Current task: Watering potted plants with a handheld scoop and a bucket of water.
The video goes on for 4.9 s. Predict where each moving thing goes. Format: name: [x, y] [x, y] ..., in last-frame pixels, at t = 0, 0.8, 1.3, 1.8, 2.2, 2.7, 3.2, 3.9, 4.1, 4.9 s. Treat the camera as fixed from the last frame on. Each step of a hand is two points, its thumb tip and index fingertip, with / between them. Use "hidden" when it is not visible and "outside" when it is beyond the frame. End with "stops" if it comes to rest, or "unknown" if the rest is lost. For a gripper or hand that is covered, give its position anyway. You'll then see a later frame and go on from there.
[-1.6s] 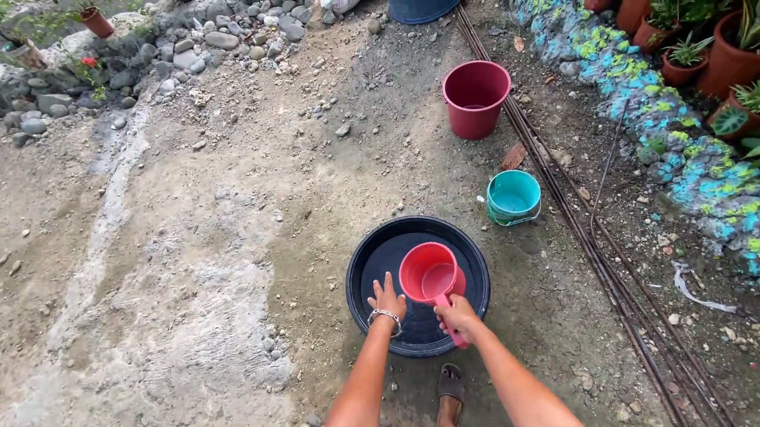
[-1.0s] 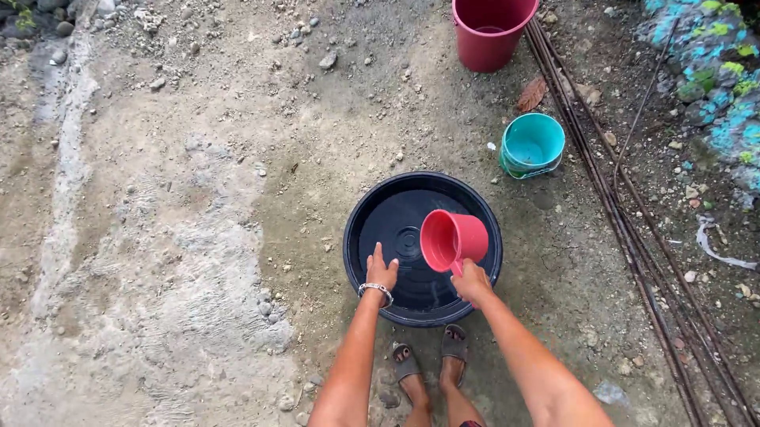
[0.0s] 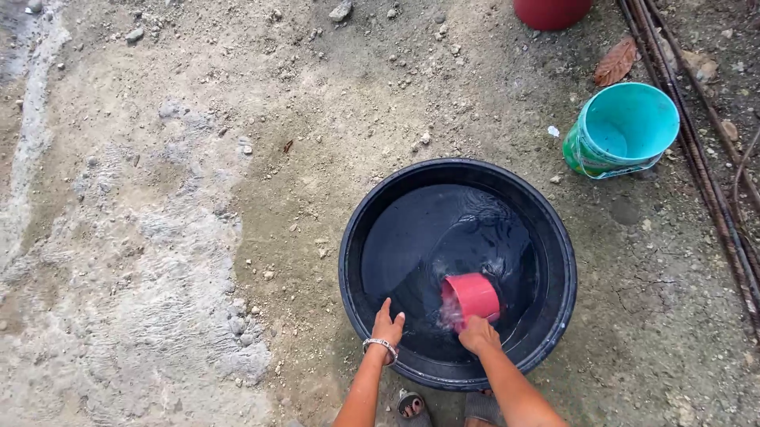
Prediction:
red plastic water scoop with handle: [470, 299] [463, 305] [422, 298] [368, 81] outside outside outside hidden hidden outside
left hand: [402, 312]/[385, 295] [445, 311]/[418, 282] [388, 298]/[376, 245] [334, 127]/[308, 56] outside outside outside outside outside outside
right hand: [470, 328]/[477, 322] [493, 360]/[496, 386] [464, 329]/[496, 319] [321, 147]/[316, 115] outside outside outside unknown

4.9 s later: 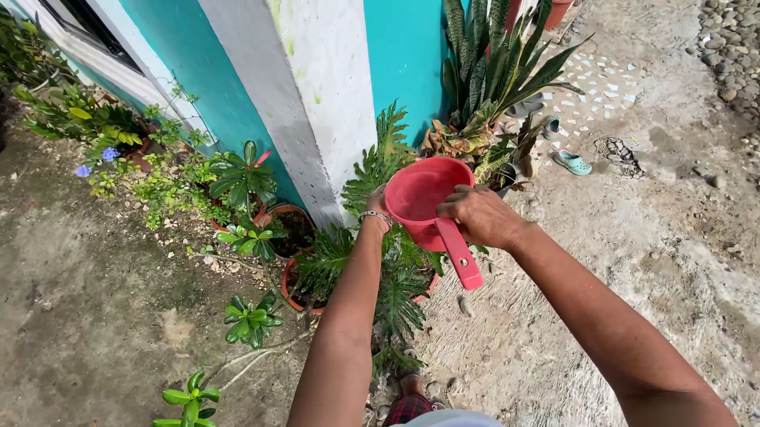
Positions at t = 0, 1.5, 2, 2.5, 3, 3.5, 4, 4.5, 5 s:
red plastic water scoop with handle: [430, 204] [432, 153] [426, 154] [435, 155] [448, 154] [434, 161] [415, 157] [368, 181] [338, 166]
left hand: [391, 183]/[396, 179] [391, 159]/[395, 166] [378, 163]/[385, 168] [387, 172]/[399, 168] [399, 168]/[404, 171] [392, 172]/[404, 168] [379, 173]/[383, 178] [335, 188]/[341, 189] [259, 183]/[259, 197]
right hand: [448, 230]/[443, 219] [450, 169]/[444, 165] [448, 169]/[438, 164] [453, 169]/[440, 165] [462, 168]/[454, 163] [451, 176]/[443, 172] [434, 177]/[426, 166] [381, 192]/[377, 192] [356, 174]/[350, 171]

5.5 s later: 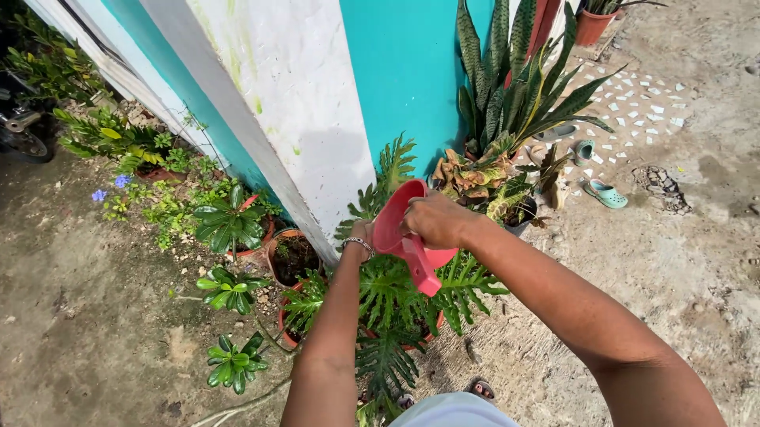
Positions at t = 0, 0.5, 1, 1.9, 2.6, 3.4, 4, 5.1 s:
red plastic water scoop with handle: [411, 225] [482, 179] [533, 210] [517, 162] [481, 114] [470, 119] [459, 112] [511, 83]
left hand: [372, 215]/[381, 219] [385, 204]/[380, 215] [472, 198]/[475, 198] [468, 171]/[475, 174] [418, 148]/[427, 153] [428, 132]/[438, 141] [448, 89]/[431, 102] [533, 76]/[506, 61]
right hand: [418, 240]/[415, 237] [491, 194]/[498, 187] [541, 205]/[522, 200] [517, 172]/[511, 169] [488, 121]/[477, 120] [473, 134]/[464, 130] [498, 111]/[492, 97] [509, 130]/[508, 131]

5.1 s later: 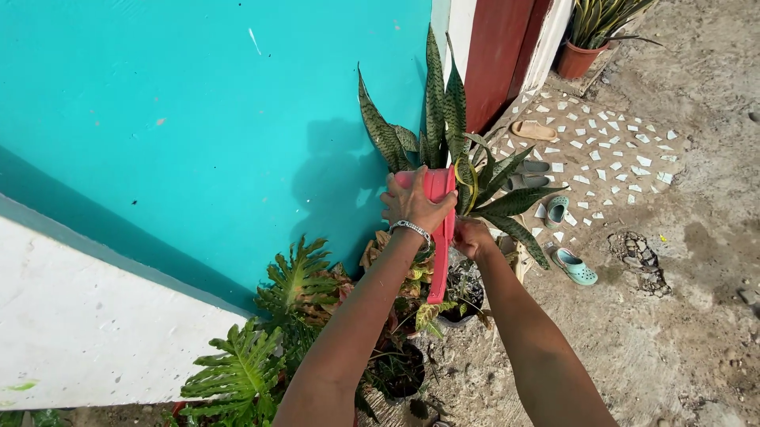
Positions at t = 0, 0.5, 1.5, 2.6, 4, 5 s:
red plastic water scoop with handle: [427, 202] [432, 201] [365, 184] [366, 286] [573, 338] hidden
left hand: [454, 198]/[422, 167] [450, 189]/[413, 169] [401, 209]/[377, 164] [345, 287]/[329, 286] [544, 326]/[528, 306] outside
right hand: [451, 220]/[450, 220] [459, 209]/[446, 206] [412, 193]/[404, 193] [385, 313]/[386, 274] [546, 407]/[575, 372] unknown

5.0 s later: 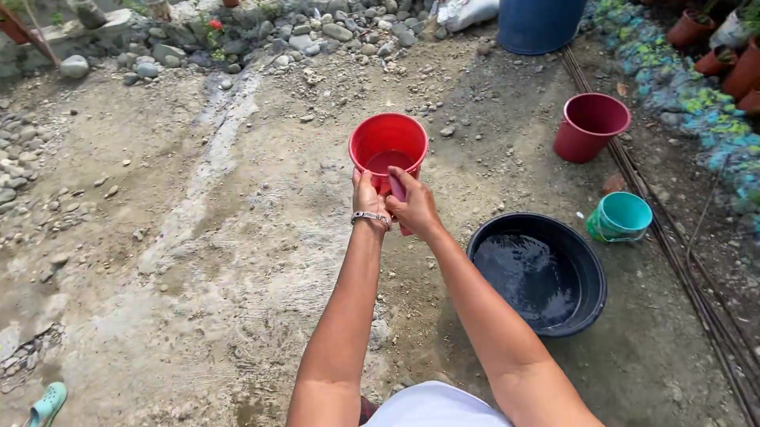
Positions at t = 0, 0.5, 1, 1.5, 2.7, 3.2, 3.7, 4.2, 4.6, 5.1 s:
red plastic water scoop with handle: [388, 152] [616, 193] [688, 212] [691, 210] [663, 302] [643, 288] [675, 257] [664, 220] [645, 209] [611, 201]
left hand: [366, 173]/[362, 161] [570, 198]/[571, 194] [641, 214]/[638, 212] [647, 221]/[638, 202] [612, 238]/[595, 239] [609, 249]/[594, 250] [619, 239]/[603, 240] [642, 215]/[620, 210] [619, 222]/[610, 203] [588, 214]/[572, 197]
right hand: [389, 200]/[391, 169] [606, 234]/[630, 207] [684, 249]/[737, 235] [682, 251]/[685, 244] [646, 319]/[653, 318] [635, 304]/[638, 306] [670, 276]/[665, 286] [677, 243]/[674, 257] [672, 233]/[671, 250] [648, 215]/[642, 230]

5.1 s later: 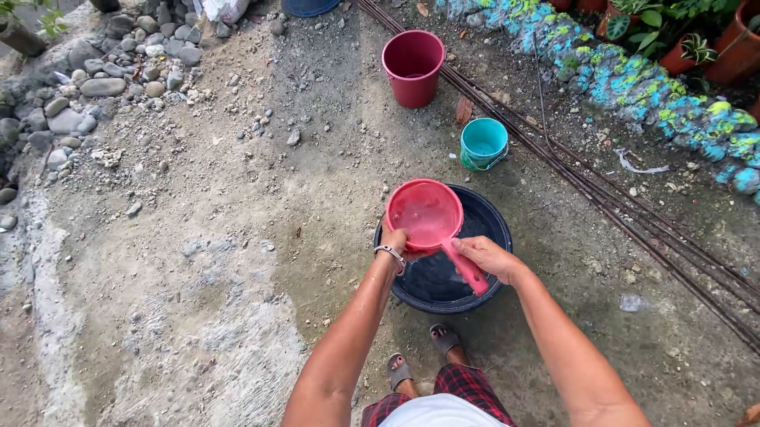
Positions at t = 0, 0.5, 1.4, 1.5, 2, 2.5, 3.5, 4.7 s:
red plastic water scoop with handle: [424, 218] [412, 235] [97, 425] outside outside outside outside outside
left hand: [409, 235]/[393, 212] [392, 262]/[377, 237] outside outside outside outside outside outside
right hand: [454, 240]/[456, 256] [437, 212]/[436, 223] [103, 380]/[108, 380] outside outside outside outside outside

